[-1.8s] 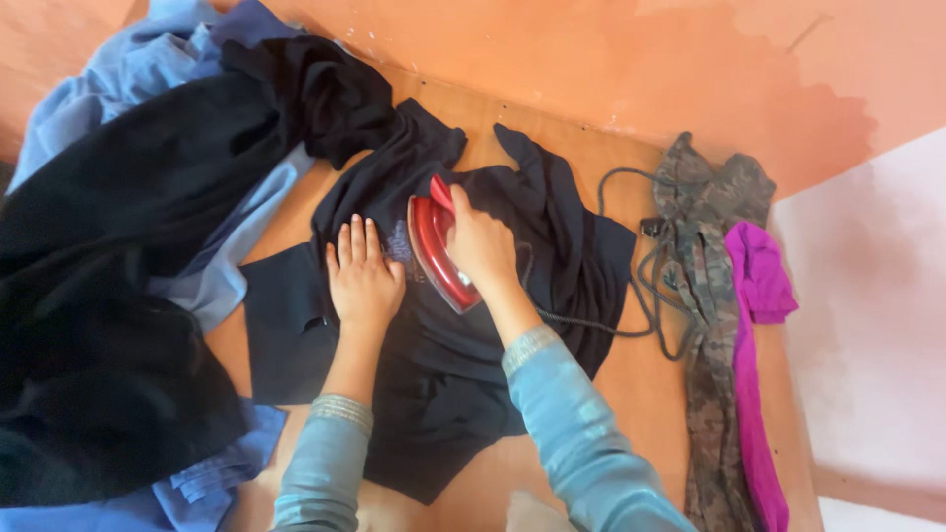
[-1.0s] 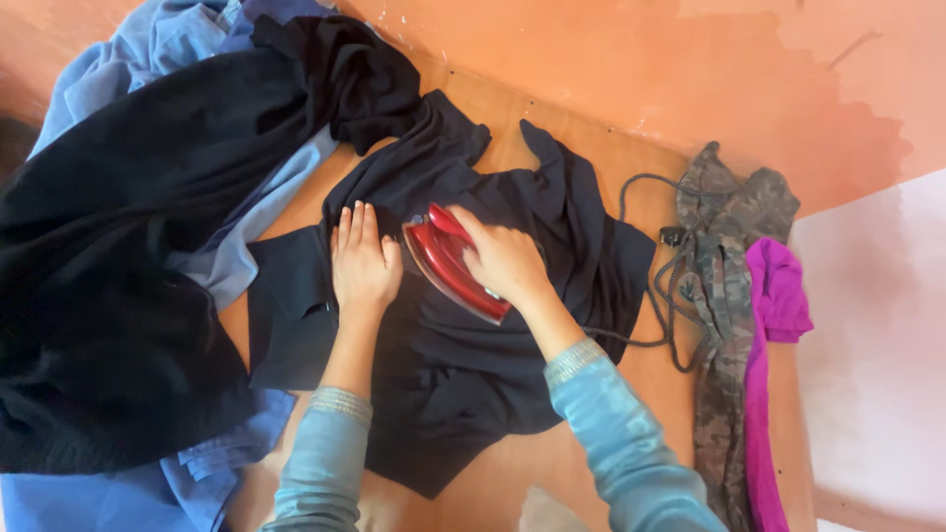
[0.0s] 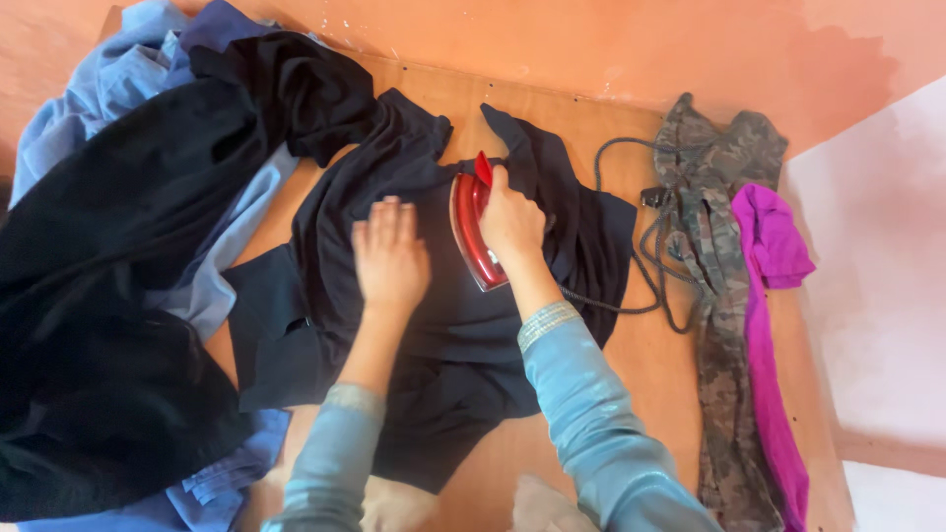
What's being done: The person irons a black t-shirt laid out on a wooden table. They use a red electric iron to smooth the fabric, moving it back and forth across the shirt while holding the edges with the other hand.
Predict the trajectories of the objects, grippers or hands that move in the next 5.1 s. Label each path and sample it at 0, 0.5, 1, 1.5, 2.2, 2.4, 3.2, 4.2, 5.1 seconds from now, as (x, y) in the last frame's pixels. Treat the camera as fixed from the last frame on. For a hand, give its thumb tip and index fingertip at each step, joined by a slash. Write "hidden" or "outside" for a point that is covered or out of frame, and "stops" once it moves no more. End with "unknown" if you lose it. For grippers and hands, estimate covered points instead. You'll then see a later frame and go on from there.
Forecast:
red electric iron: (479, 225) (486, 247) (476, 276) (467, 266) (441, 247) (427, 255) (404, 256) (479, 239) (455, 278)
left hand: (419, 242)/(403, 205) (439, 241)/(424, 205) (440, 244)/(424, 206) (429, 237)/(419, 208) (393, 235)/(379, 207) (362, 242)/(343, 212) (325, 248)/(328, 213) (321, 254)/(326, 217) (333, 255)/(332, 221)
right hand: (491, 204)/(500, 173) (502, 227)/(514, 196) (491, 259)/(500, 218) (477, 248)/(483, 209) (455, 229)/(452, 189) (445, 234)/(436, 194) (418, 237)/(391, 208) (488, 211)/(503, 182) (469, 258)/(473, 216)

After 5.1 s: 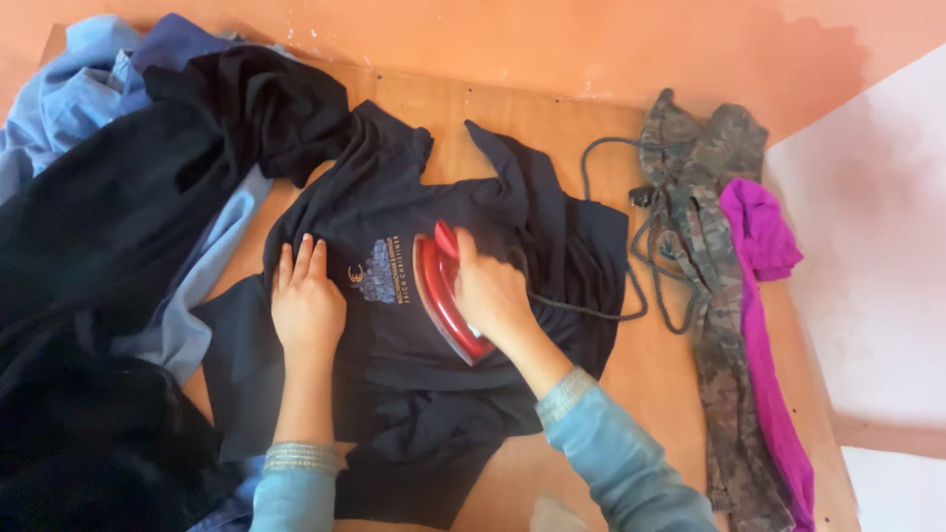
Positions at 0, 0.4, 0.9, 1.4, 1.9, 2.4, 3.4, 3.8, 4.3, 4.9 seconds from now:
red electric iron: (451, 293) (442, 235) (429, 285) (450, 296) (477, 243) (457, 341) (487, 351) (480, 274) (492, 292) (491, 262)
black printed t-shirt: (436, 307) (436, 307) (436, 307) (436, 307) (436, 307) (444, 339) (433, 356) (427, 350) (437, 349) (446, 353)
left hand: (322, 276)/(318, 241) (326, 272)/(321, 236) (331, 273)/(327, 237) (324, 271)/(324, 237) (425, 244)/(413, 211) (397, 298)/(361, 261) (384, 334)/(319, 308) (393, 333)/(354, 290) (434, 322)/(380, 287) (442, 274)/(407, 240)
right hand: (463, 271)/(464, 227) (447, 210)/(452, 171) (437, 262)/(436, 222) (463, 273)/(464, 236) (487, 220)/(496, 186) (464, 329)/(462, 282) (498, 334)/(505, 284) (485, 252)/(504, 210) (499, 271)/(522, 227) (494, 239)/(517, 194)

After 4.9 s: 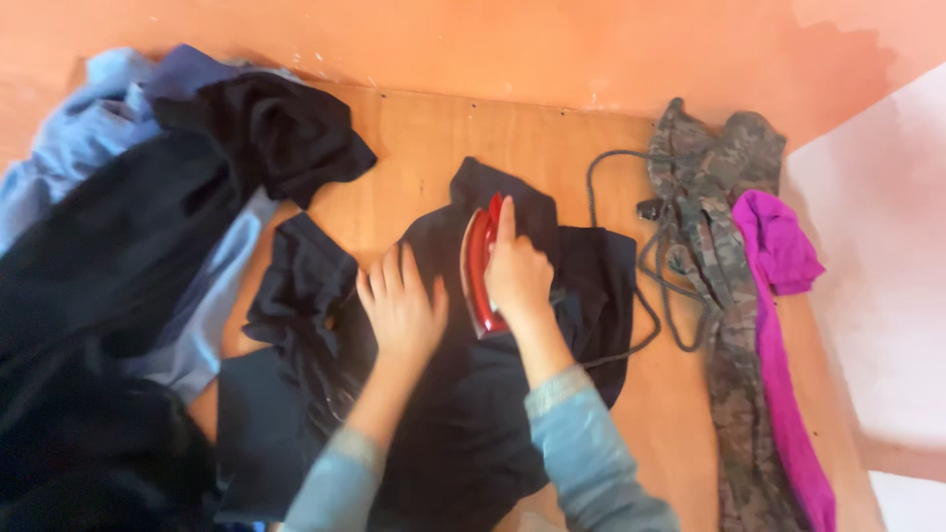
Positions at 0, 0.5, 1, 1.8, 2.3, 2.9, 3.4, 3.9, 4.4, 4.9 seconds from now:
red electric iron: (488, 269) (499, 291) (482, 287) (441, 246) (440, 213) (446, 253) (469, 212) (477, 226) (460, 334) (477, 378)
black printed t-shirt: (443, 362) (446, 349) (440, 335) (440, 335) (440, 335) (438, 346) (445, 350) (431, 324) (434, 334) (431, 350)
left hand: (439, 282)/(402, 249) (450, 184)/(438, 181) (421, 157)/(404, 119) (376, 259)/(354, 224) (375, 260)/(362, 263) (355, 256)/(348, 268) (390, 265)/(374, 261) (406, 213)/(399, 177) (396, 262)/(380, 226) (389, 264)/(380, 228)
right hand: (490, 245)/(513, 200) (506, 273)/(530, 227) (488, 271)/(505, 225) (443, 223)/(440, 175) (435, 183)/(437, 137) (442, 227)/(440, 177) (469, 184)/(481, 138) (486, 207)/(487, 149) (464, 319)/(458, 269) (482, 366)/(474, 320)

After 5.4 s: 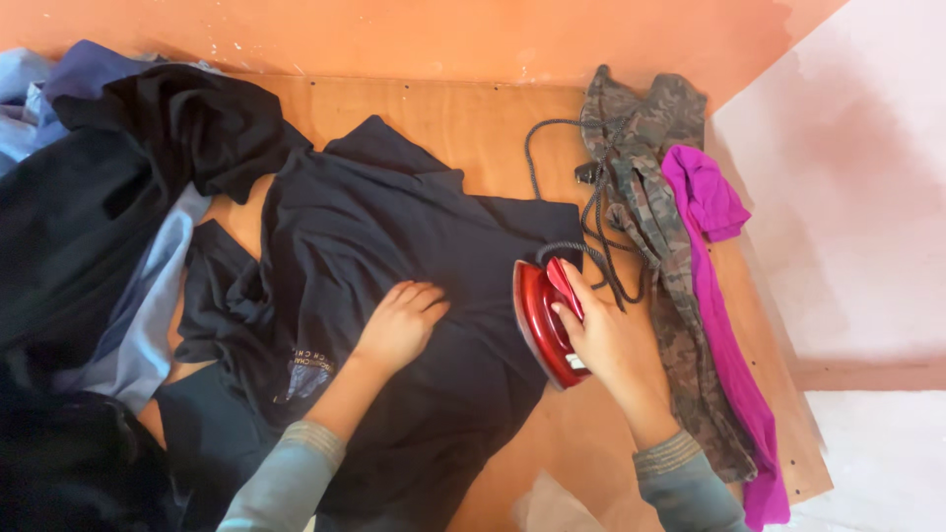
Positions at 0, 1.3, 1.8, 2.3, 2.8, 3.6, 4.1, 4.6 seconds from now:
red electric iron: (550, 321) (479, 263) (475, 224) (490, 224) (448, 198) (477, 210) (447, 227) (433, 268)
black printed t-shirt: (387, 325) (381, 315) (378, 317) (370, 302) (360, 288) (360, 280) stops
left hand: (431, 320)/(446, 304) (365, 202)/(334, 170) (359, 198)/(328, 164) (350, 193)/(336, 158) (314, 160)/(299, 139) (315, 168)/(294, 130) (331, 169)/(330, 156) (326, 171)/(327, 147)
right hand: (558, 308)/(565, 263) (488, 243)/(509, 194) (489, 198)/(502, 155) (494, 195)/(509, 148) (444, 166)/(455, 133) (484, 174)/(500, 147) (441, 202)/(444, 167) (427, 249)/(423, 214)

